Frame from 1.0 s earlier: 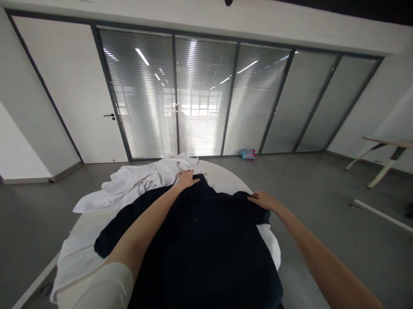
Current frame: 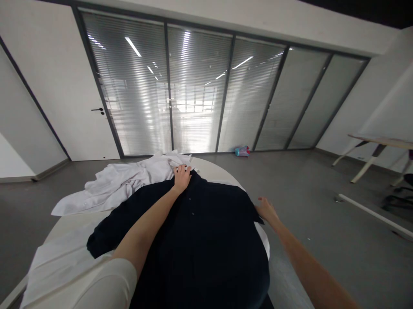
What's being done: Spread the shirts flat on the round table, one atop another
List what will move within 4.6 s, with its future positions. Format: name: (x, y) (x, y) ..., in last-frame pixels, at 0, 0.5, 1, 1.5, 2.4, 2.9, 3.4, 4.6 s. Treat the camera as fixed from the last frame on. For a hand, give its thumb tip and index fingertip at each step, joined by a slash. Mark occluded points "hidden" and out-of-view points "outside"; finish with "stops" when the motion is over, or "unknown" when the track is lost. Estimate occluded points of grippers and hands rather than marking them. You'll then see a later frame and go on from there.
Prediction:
navy short-sleeved shirt: (197, 239) (191, 246) (184, 263) outside stops
white shirt with gray buttons: (113, 185) (113, 185) (113, 185) (113, 185) (135, 196) (135, 219) (117, 210) (167, 221)
left hand: (192, 174)/(191, 169) (146, 203)/(148, 198) (106, 229)/(100, 222) (113, 187)/(110, 182) (132, 198)/(136, 184) (134, 200)/(140, 185) unknown
right hand: (257, 203)/(259, 198) (225, 203)/(226, 195) (225, 202)/(227, 194) (224, 201)/(227, 193) (226, 202)/(228, 195) (162, 191)/(167, 190) (164, 171)/(167, 172) (235, 201)/(239, 202)

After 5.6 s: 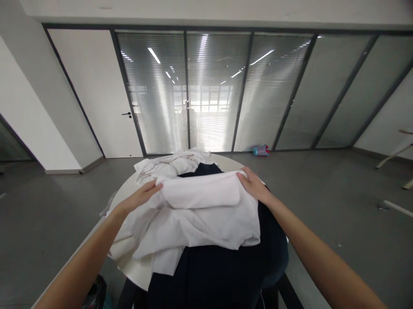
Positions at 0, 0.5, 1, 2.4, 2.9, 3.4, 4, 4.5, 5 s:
white shirt with gray buttons: (197, 210) (194, 196) (198, 208) (194, 211) (201, 193) (195, 189) (186, 199) (194, 194) (183, 200)
right hand: (237, 173)/(238, 175) (240, 143)/(245, 145) (248, 176)/(242, 164) (231, 214)/(231, 215) (273, 152)/(264, 155) (241, 154)/(240, 158) (237, 213)/(241, 208) (241, 185)/(245, 192) (229, 201)/(228, 198)

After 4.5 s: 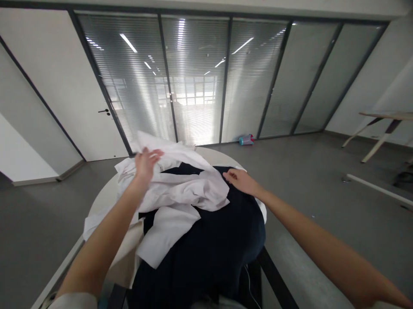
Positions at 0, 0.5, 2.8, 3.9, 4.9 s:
white shirt with gray buttons: (177, 189) (168, 196) (189, 217) (198, 211) (205, 217)
left hand: (146, 150)/(148, 151) (151, 156)/(137, 139) (81, 90)/(54, 71) (180, 160)/(178, 161) (214, 170)/(214, 169)
right hand: (222, 175)/(226, 182) (213, 192)/(212, 188) (258, 73)/(261, 85) (207, 155)/(206, 156) (258, 190)/(257, 194)

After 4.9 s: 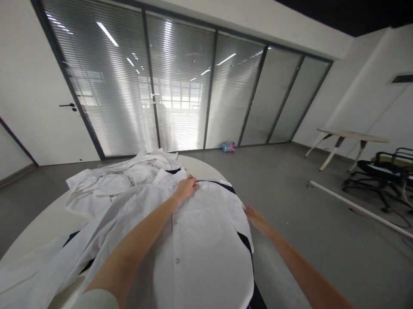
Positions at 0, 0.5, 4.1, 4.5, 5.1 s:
right hand: (244, 208)/(243, 212) (246, 195)/(243, 192) (255, 301)/(248, 295) (262, 270)/(258, 260) (195, 207)/(197, 194)

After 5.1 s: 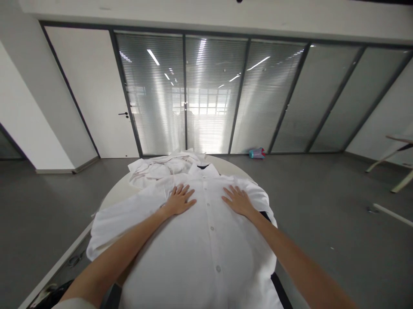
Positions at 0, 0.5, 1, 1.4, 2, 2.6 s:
white long-sleeved shirt: (158, 170) (158, 170) (161, 169) (164, 165) (190, 204) (190, 205)
left hand: (196, 202)/(195, 191) (168, 165)/(167, 159) (151, 166)/(148, 163) (148, 150)/(143, 149) (171, 240)/(180, 233) (168, 177)/(165, 173)

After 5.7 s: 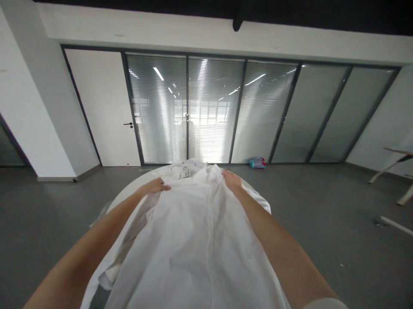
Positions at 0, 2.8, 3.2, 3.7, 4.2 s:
white long-sleeved shirt: (197, 240) (215, 245) (210, 249) (205, 251) (205, 255)
right hand: (223, 173)/(223, 175) (273, 199)/(273, 200) (227, 200)/(230, 193) (227, 199)/(230, 193) unknown

